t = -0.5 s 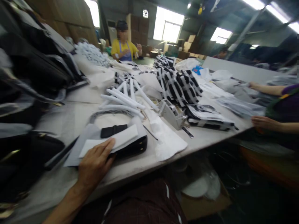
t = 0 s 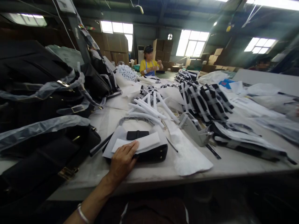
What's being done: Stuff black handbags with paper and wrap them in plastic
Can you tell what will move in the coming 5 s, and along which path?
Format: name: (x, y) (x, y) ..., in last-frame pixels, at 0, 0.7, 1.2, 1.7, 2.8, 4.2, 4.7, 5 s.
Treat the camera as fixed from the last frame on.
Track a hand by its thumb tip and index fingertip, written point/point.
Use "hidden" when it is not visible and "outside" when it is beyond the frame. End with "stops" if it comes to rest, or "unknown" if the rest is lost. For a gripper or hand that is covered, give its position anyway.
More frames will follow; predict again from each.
white foam tube: hidden hidden hidden hidden hidden (150, 165) (151, 156) hidden
left hand: (136, 153)/(140, 144) (133, 154)/(139, 147) (143, 155)/(143, 147) (141, 152)/(143, 147) (138, 158)/(145, 150) (135, 151)/(144, 147) (139, 155)/(145, 147) (140, 158)/(145, 149)

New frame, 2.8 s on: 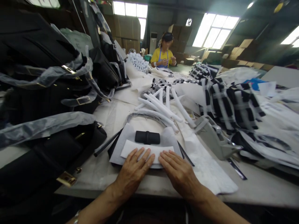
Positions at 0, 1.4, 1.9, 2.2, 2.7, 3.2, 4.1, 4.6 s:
black handbag with white padding: (146, 148) (148, 151) (147, 149) (147, 149) (148, 148) (146, 146) (134, 140) (135, 142)
white foam tube: hidden (160, 178) (162, 166) hidden hidden hidden (151, 148) (149, 151)
translucent wrapping strip: hidden hidden hidden hidden hidden hidden (199, 161) (191, 151)
left hand: (147, 167)/(155, 157) (143, 157)/(154, 154) (148, 163)/(156, 154) (149, 166)/(156, 156) (150, 164)/(155, 154) (147, 161)/(152, 152) (128, 151)/(135, 141) (130, 153)/(135, 141)
right hand: (167, 168)/(157, 161) (184, 187)/(177, 175) (172, 170)/(170, 169) (167, 167)/(160, 158) (165, 168)/(158, 155) (159, 161)/(152, 151) (205, 151)/(199, 146) (193, 164)/(191, 167)

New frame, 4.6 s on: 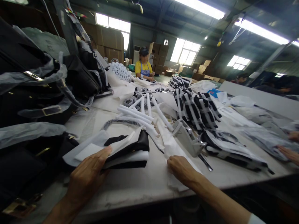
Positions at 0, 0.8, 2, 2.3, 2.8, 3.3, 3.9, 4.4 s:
black handbag with white padding: (113, 151) (112, 151) (114, 152) (114, 152) (110, 144) (110, 146) (109, 145) (116, 154)
white foam tube: (128, 158) (129, 158) (129, 159) (130, 158) (121, 147) (122, 148) (119, 146) (132, 167)
translucent wrapping strip: (170, 152) (170, 159) (172, 166) (172, 165) (139, 182) (132, 198) (131, 180) (132, 177)
left hand: (107, 163)/(113, 149) (107, 163)/(112, 150) (107, 163)/(113, 150) (107, 163)/(113, 150) (104, 156)/(101, 144) (105, 156)/(102, 145) (102, 156)/(98, 144) (107, 168)/(111, 155)
right hand: (172, 165)/(171, 168) (173, 156)/(170, 158) (179, 176)/(176, 180) (178, 171)/(178, 174) (128, 219)/outside (157, 150)/(162, 160) (125, 181)/(129, 185) (138, 128)/(138, 126)

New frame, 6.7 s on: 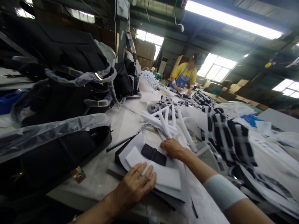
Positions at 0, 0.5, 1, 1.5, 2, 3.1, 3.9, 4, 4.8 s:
black handbag with white padding: (150, 169) (151, 167) (150, 165) (152, 167) (152, 166) (151, 158) (153, 146) (153, 146) (150, 161)
white foam tube: (168, 179) (172, 190) (172, 190) (172, 190) (174, 191) hidden (163, 150) (163, 149) hidden
translucent wrapping strip: (153, 213) (168, 151) (160, 170) (162, 169) (160, 165) (164, 163) (159, 193) (159, 196) (162, 186)
left hand: (151, 183)/(156, 175) (151, 175)/(158, 167) (148, 169)/(159, 156) (151, 175)/(158, 166) (151, 175)/(158, 166) (144, 167)/(159, 159) (148, 152)/(155, 137) (148, 151)/(154, 137) (148, 176)/(157, 170)
right hand: (169, 153)/(162, 149) (167, 144)/(165, 143) (166, 161)/(164, 163) (167, 155)/(164, 144) (153, 147)/(150, 147) (172, 179)/(167, 179) (157, 204)/(159, 210) (158, 206)/(159, 211) (169, 185)/(160, 174)

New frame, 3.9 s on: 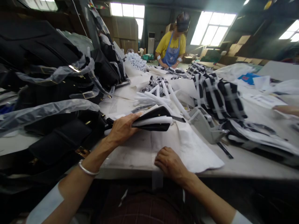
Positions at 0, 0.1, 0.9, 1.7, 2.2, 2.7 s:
black handbag with white padding: (143, 120) (142, 120) (142, 133) stops
translucent wrapping strip: (157, 156) (158, 157) (156, 148) (155, 147) (156, 153) (155, 162)
left hand: (139, 126)/(142, 113) (139, 126)/(142, 113) (143, 144)/(150, 138) (148, 147)/(155, 141) stops
right hand: (155, 162)/(157, 165) (155, 163)/(157, 165) (159, 145)/(151, 139) (160, 152)/(152, 148) (165, 170)/(156, 164) (161, 173)/(150, 172)

